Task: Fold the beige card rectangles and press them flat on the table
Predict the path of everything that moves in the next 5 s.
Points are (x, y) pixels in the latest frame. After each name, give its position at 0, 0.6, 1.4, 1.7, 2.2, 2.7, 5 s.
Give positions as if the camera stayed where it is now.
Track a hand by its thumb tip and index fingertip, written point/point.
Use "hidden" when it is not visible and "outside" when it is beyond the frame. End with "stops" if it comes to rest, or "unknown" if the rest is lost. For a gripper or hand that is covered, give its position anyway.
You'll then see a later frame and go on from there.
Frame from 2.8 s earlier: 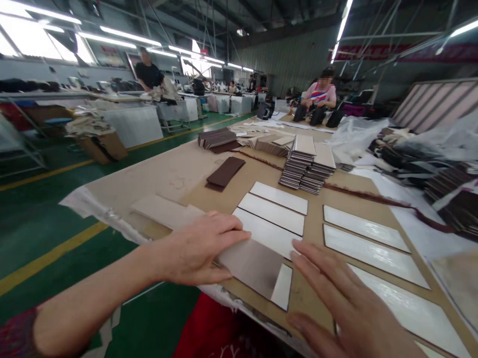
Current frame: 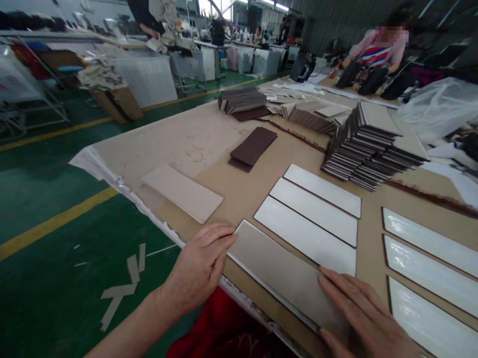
beige card rectangle: (284, 275) (277, 270) (277, 270) (276, 269) (276, 269) (283, 275) outside
glossy white dark-edged panel: (282, 278) (276, 272) (275, 271) (275, 270) (275, 270) (281, 275) outside
left hand: (224, 247)/(240, 239) (229, 249)/(240, 241) (230, 250)/(241, 242) (229, 250)/(240, 242) (236, 257)/(242, 244) (228, 264)/(257, 261) unknown
right hand: (332, 321)/(317, 279) (328, 327)/(316, 281) (326, 331)/(313, 284) (324, 329)/(313, 285) (312, 329)/(308, 286) (312, 339)/(315, 298) outside

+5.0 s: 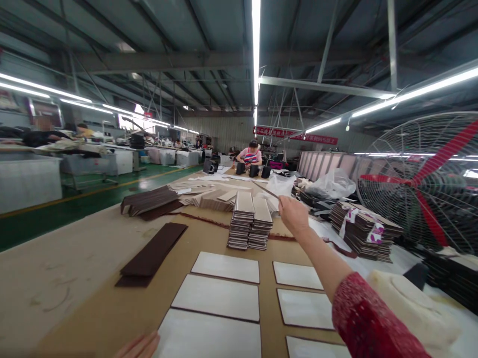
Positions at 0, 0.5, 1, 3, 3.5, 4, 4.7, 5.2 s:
beige card rectangle: (267, 191) (261, 205) stops
glossy white dark-edged panel: (267, 192) (261, 206) (260, 207) hidden hidden hidden hidden hidden
beige card rectangle: outside outside outside outside outside outside (254, 315) outside
glossy white dark-edged panel: (209, 337) (209, 337) (209, 337) (209, 337) (209, 337) (209, 337) (209, 337) outside
right hand: (282, 204)/(280, 203) (260, 216)/(264, 216) (272, 225)/(267, 218) unknown

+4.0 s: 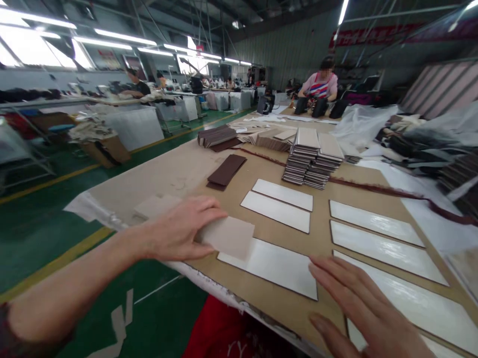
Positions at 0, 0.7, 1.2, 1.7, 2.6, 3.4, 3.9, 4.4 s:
beige card rectangle: (213, 230) (313, 225) (270, 255) (263, 256) (264, 256) (261, 255) stops
glossy white dark-edged panel: (269, 264) (269, 264) (266, 265) (267, 267) (267, 265) (260, 259) stops
left hand: (212, 246)/(227, 218) (216, 243)/(223, 223) (221, 257)/(224, 238) (220, 256)/(224, 237) (219, 256)/(228, 248) (222, 261)/(228, 252) stops

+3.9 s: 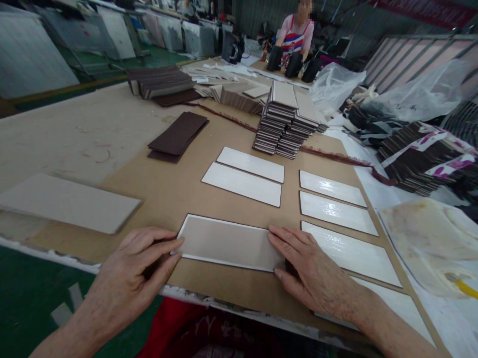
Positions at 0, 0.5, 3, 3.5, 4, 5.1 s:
beige card rectangle: (228, 243) (227, 242) (324, 90) (311, 100) (309, 104) (309, 104)
glossy white dark-edged panel: (228, 244) (227, 243) (335, 80) (318, 92) (317, 97) hidden
right hand: (283, 270)/(268, 238) (283, 267)/(267, 238) (350, 98)/(346, 102) (315, 112)/(318, 116) (323, 134)/(315, 133) unknown

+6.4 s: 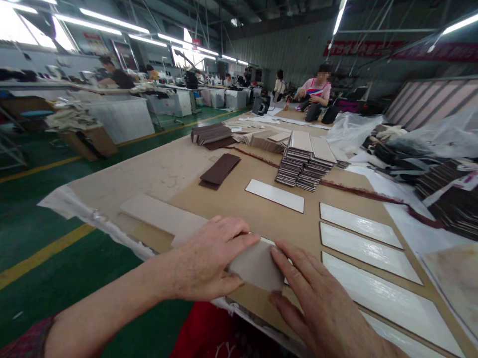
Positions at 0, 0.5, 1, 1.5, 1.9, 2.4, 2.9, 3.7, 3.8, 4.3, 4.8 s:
beige card rectangle: (228, 251) (286, 227) (249, 237) (244, 236) (246, 238) (249, 239) (253, 238) (252, 241) (252, 242) (254, 243) (257, 248)
left hand: (245, 274)/(263, 244) (212, 244)/(220, 219) (210, 245)/(213, 219) (214, 242)/(217, 221) (214, 242)/(220, 228) (215, 241)/(223, 234) (217, 246)/(220, 237) (211, 248)/(221, 238) (212, 249)/(222, 240) (233, 268)/(235, 241) (227, 267)/(228, 243)
right hand: (278, 289)/(268, 252) (327, 265)/(326, 234) (299, 267)/(293, 239) (295, 268)/(286, 242) (295, 270)/(286, 244) (294, 272)/(284, 246) (290, 280)/(283, 249) (288, 279)/(282, 254) (286, 279)/(282, 254) (276, 290)/(274, 260) (291, 291)/(286, 257)

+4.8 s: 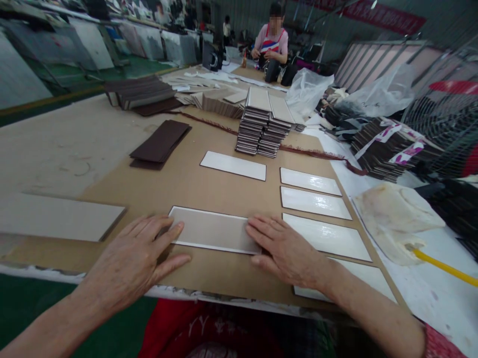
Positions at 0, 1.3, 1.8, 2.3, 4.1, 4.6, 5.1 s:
beige card rectangle: (214, 230) (294, 76) (281, 98) stops
glossy white dark-edged panel: (214, 231) (293, 78) (281, 100) (282, 100) hidden hidden hidden
beige card rectangle: (56, 217) (56, 217) (56, 217) (56, 217) (37, 203) (53, 208) (34, 208)
glossy white dark-edged panel: (233, 165) (233, 165) (233, 165) (232, 162) (208, 249) (202, 249) (205, 246)
right hand: (256, 259)/(250, 227) (310, 93)/(308, 99) (288, 115)/(285, 114) (238, 173)/(241, 157) (256, 267)/(238, 244) (246, 265)/(228, 246) (244, 264)/(230, 248)

